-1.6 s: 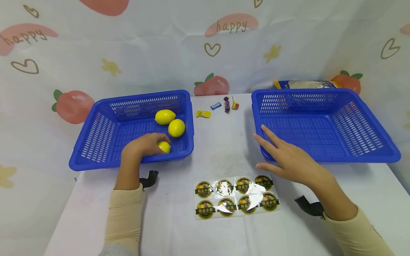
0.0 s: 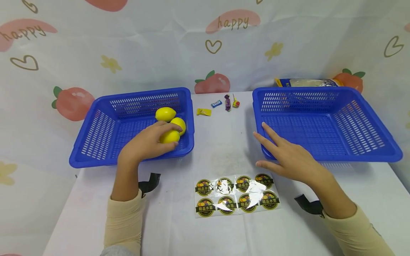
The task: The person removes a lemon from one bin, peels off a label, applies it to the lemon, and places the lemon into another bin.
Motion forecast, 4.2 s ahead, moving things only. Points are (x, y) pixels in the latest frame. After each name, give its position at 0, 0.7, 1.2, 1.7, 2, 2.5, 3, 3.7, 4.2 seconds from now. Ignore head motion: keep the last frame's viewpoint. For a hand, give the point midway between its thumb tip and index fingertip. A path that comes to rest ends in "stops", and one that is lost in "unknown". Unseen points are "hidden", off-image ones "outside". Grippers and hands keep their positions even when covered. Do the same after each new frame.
yellow lemon: (168, 138) (186, 138) (207, 146) (221, 155) (220, 158) (224, 157) stops
left hand: (176, 138) (193, 134) (214, 140) (225, 157) (225, 159) (226, 157) (226, 155) (220, 158) (208, 190)
right hand: (255, 150) (255, 150) (255, 149) (255, 150) (255, 150) (255, 150) (254, 150) (255, 149) (250, 159)

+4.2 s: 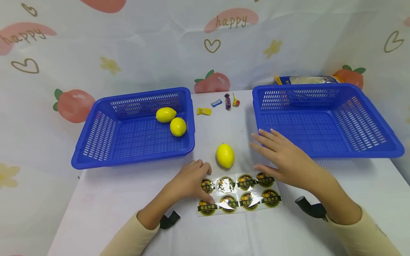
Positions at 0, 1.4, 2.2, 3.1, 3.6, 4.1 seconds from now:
round black and gold label: (207, 186) (206, 187) (205, 192) (218, 172) (222, 161) (226, 153)
left hand: (210, 189) (206, 190) (205, 188) (218, 168) (218, 156) (221, 148)
right hand: (251, 157) (239, 194) (239, 194) (237, 191) (236, 169) (230, 156)

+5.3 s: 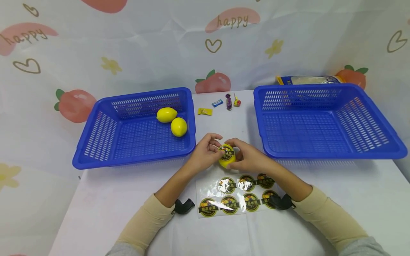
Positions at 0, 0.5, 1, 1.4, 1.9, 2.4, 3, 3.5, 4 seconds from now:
left hand: (221, 145) (221, 146) (223, 151) (221, 153) (222, 153) (223, 155) (221, 155) stops

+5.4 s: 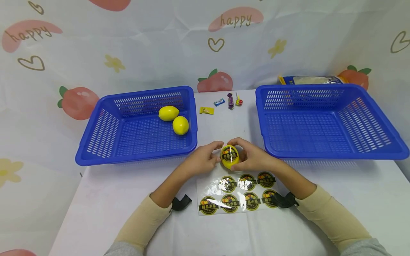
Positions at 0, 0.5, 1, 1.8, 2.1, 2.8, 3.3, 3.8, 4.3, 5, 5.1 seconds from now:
yellow lemon: (230, 157) (230, 158) (230, 158) (230, 158) (230, 158) (239, 141) (274, 103) (277, 108) (272, 115) stops
round black and gold label: (229, 154) (230, 155) (229, 155) (228, 154) (228, 155) (240, 136) (275, 98) (278, 103) (271, 110) stops
left hand: (221, 152) (208, 135) (203, 137) unknown
right hand: (227, 158) (228, 158) (228, 158) (226, 159) (227, 160) (239, 144) (272, 105) (277, 109) (271, 113) (275, 116) (276, 121)

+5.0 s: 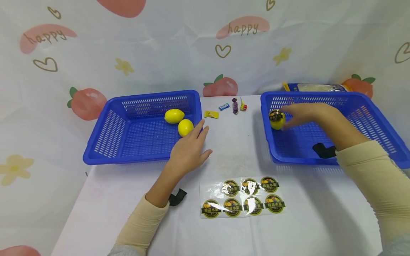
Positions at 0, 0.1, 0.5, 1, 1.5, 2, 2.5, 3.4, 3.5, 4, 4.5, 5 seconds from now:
yellow lemon: (186, 128) (186, 128) (186, 128) (186, 128) (186, 128) (187, 129) (187, 134) (188, 139) (188, 139) (187, 134) (196, 128) (225, 148)
left hand: (208, 140) (208, 140) (208, 140) (210, 140) (189, 125) (189, 129) (187, 134) (188, 138) (188, 138) (190, 133) (200, 127) (230, 150)
right hand: (279, 121) (280, 126) (278, 125) (261, 144) (259, 145) stops

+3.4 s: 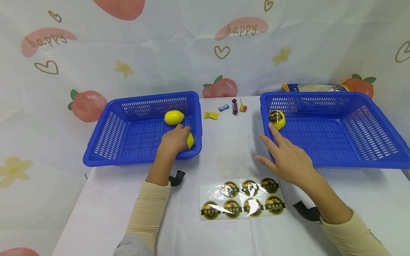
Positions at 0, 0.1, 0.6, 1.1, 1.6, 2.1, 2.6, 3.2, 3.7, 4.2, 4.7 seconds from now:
yellow lemon: (187, 140) (187, 140) (187, 135) (195, 128) (224, 149) (231, 158) stops
left hand: (188, 139) (188, 139) (190, 134) (199, 128) (229, 151) (235, 160) (235, 160) (234, 159) (226, 162) (217, 194) (219, 191)

